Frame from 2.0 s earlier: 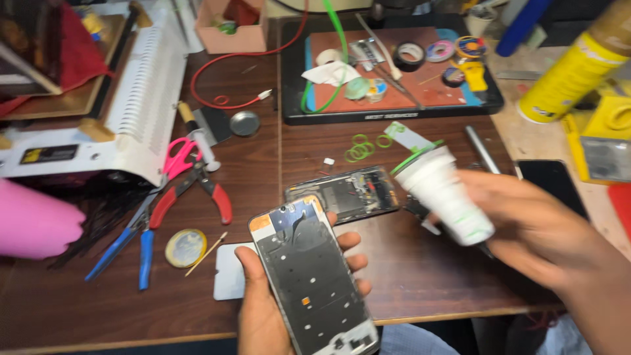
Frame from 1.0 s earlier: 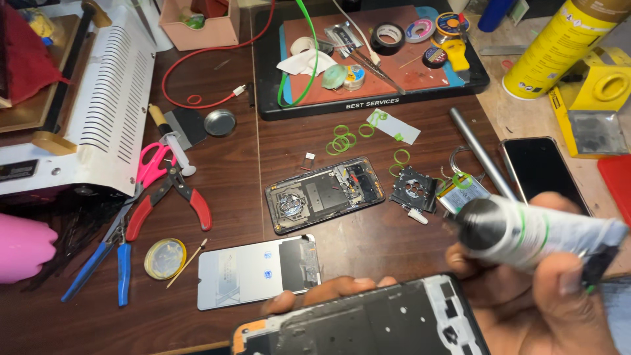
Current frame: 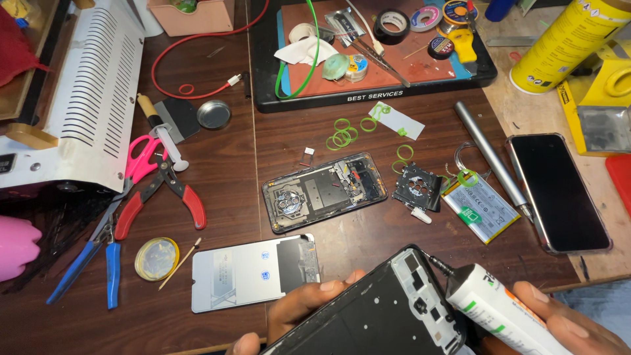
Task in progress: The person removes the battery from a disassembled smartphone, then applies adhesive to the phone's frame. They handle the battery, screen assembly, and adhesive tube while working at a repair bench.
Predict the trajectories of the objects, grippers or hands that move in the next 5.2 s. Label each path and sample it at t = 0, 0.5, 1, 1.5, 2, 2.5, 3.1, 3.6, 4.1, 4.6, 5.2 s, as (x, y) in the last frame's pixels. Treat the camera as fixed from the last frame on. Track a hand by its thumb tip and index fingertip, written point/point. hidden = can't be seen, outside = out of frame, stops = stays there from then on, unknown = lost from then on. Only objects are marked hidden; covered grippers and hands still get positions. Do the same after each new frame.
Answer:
black phone mid-frame: (365, 325) (363, 325) (363, 325) (361, 328) (356, 330) (351, 332) (350, 332) (350, 333) (352, 331) (354, 331) (358, 331)
white adhesive tube: (503, 316) (499, 317) (495, 314) (493, 314) (488, 320) (484, 323) (479, 325) (471, 329) (467, 327) (462, 329) (455, 333)
left hand: (309, 314)/(332, 289) (318, 292)/(352, 286) (305, 302)/(344, 283) (239, 320)/(325, 290) unknown
right hand: (533, 313)/(520, 299) (554, 315)/(530, 291) (549, 317)/(524, 291) (539, 330)/(527, 310) (540, 330)/(525, 307) (542, 330)/(522, 301) (541, 329)/(513, 303) (537, 325)/(506, 305) (529, 327)/(497, 305) (532, 328)/(500, 305) (518, 346)/(488, 315)

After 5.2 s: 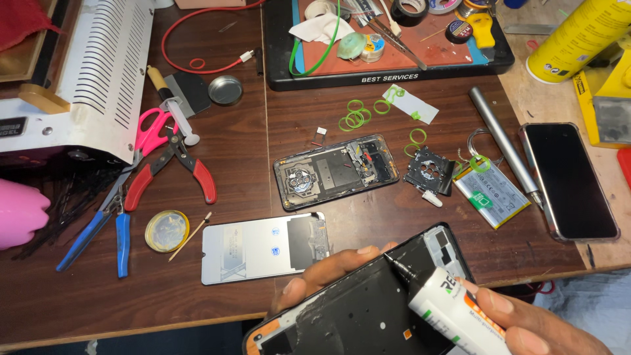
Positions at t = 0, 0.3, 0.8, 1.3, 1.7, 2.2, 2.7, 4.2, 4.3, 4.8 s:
black phone mid-frame: (373, 303) (372, 287) (367, 250) (376, 255) (391, 256) (390, 254) (390, 253) stops
white adhesive tube: (458, 316) (471, 299) (437, 251) (482, 260) (476, 260) (445, 260) (434, 264) (425, 266) (424, 265) (423, 261)
silver-backed screen assembly: (265, 248) (265, 248) (265, 248) (265, 248) (265, 248) (265, 248) (265, 248) (265, 248) (262, 248) (229, 254)
left hand: (298, 282)/(361, 256) (341, 296)/(349, 229) (373, 287)/(339, 211) (384, 309)/(310, 224) (395, 322)/(343, 241) (368, 318)/(329, 243) (367, 318)/(327, 244) (366, 316)/(328, 243) (365, 314)/(326, 242) (356, 314)/(312, 235)
right hand: (521, 328)/(492, 299) (499, 298)/(480, 271) (436, 261)/(446, 235) (496, 265)/(495, 254) (471, 246)/(478, 233) (441, 262)/(453, 245) (431, 265)/(442, 247) (422, 269)/(434, 249) (420, 269)/(433, 249) (418, 267)/(428, 246)

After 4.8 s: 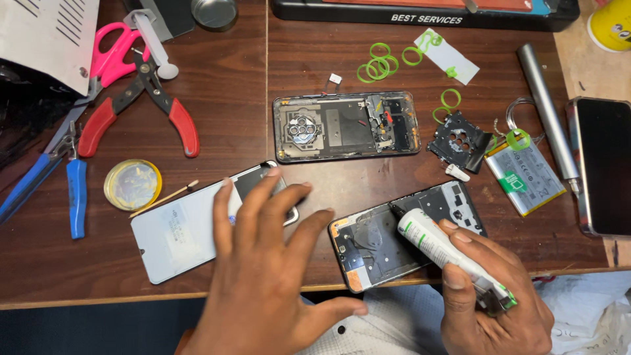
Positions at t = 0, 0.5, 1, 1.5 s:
white adhesive tube: (452, 253) (448, 254) (442, 256) (437, 256)
right hand: (446, 260)/(459, 236) (444, 259)/(458, 236) (437, 261)/(451, 237) (431, 263)/(446, 239)

